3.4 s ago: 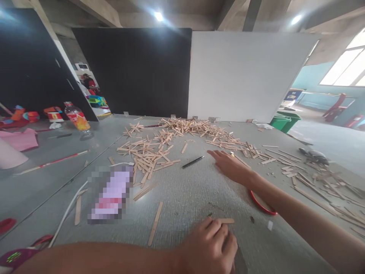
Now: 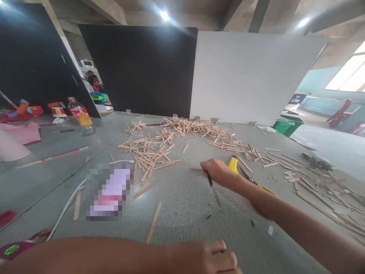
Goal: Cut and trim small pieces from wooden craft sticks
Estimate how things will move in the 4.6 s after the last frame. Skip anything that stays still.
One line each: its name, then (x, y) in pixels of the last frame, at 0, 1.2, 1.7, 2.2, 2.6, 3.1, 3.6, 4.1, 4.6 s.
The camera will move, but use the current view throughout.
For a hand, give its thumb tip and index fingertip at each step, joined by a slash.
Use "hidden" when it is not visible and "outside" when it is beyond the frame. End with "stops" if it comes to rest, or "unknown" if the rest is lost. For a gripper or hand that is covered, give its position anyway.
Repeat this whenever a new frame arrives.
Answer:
black pen: (209, 178) (235, 195) (220, 192) (223, 227) (224, 187) (215, 200) (225, 181) (233, 197) (238, 189)
wooden craft stick: (199, 170) (222, 189) (216, 180) (207, 215) (216, 174) (204, 183) (221, 164) (215, 204) (216, 206)
left hand: outside (236, 273)/(241, 264) unknown
right hand: (203, 175)/(205, 175) (237, 192)/(236, 199) (226, 185)/(223, 191) (224, 209)/(220, 216) (221, 178)/(224, 181) (216, 187)/(215, 191) (224, 175)/(226, 170) (222, 203)/(227, 207) (217, 187)/(214, 188)

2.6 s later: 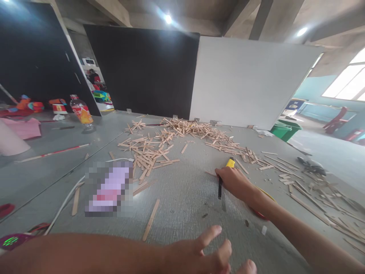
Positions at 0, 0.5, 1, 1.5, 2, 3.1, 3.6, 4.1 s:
black pen: (220, 186) (211, 199) (222, 181) (228, 196) (234, 188) (231, 195) stops
wooden craft stick: (213, 174) (202, 183) (219, 165) (212, 202) (212, 205) (207, 201) stops
left hand: (227, 264)/(241, 270) (226, 263)/(243, 270) outside/(235, 268) (216, 236)/(214, 224) (216, 230)/(210, 214) (212, 228)/(207, 210) (211, 231)/(207, 211) (211, 232)/(207, 211)
right hand: (218, 178)/(221, 181) (213, 186)/(212, 190) (221, 175)/(223, 171) (218, 201)/(222, 206) (214, 186)/(211, 187) (204, 195)/(218, 204) stops

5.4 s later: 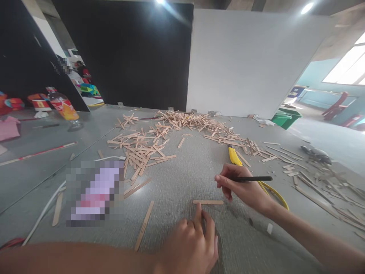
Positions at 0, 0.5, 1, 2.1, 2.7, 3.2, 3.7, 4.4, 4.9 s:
black pen: (246, 179) (237, 193) (235, 193) stops
right hand: (212, 179)/(222, 187) (204, 195)/(220, 204) (205, 197)/(220, 205) (205, 196)/(220, 203) (205, 197)/(221, 205) (205, 196)/(220, 204) stops

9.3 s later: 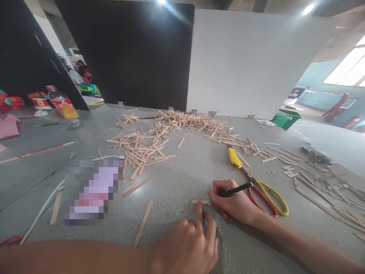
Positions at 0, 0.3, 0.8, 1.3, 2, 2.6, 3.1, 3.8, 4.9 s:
black pen: (234, 190) (234, 190) (233, 191) (234, 191) (234, 190) (233, 191) (235, 186) (234, 217) (234, 193)
right hand: (205, 194)/(218, 203) (204, 194)/(218, 204) (205, 193)/(219, 203) (204, 195)/(218, 204) (204, 195)/(219, 204) (205, 193)/(219, 204) (207, 187)/(218, 201) (214, 200)/(222, 210) (204, 193)/(213, 201)

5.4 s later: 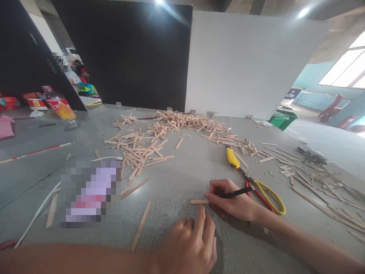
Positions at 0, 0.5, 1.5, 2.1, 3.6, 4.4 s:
left hand: (208, 237)/(208, 220) (206, 235)/(204, 212) (208, 238)/(206, 210) stops

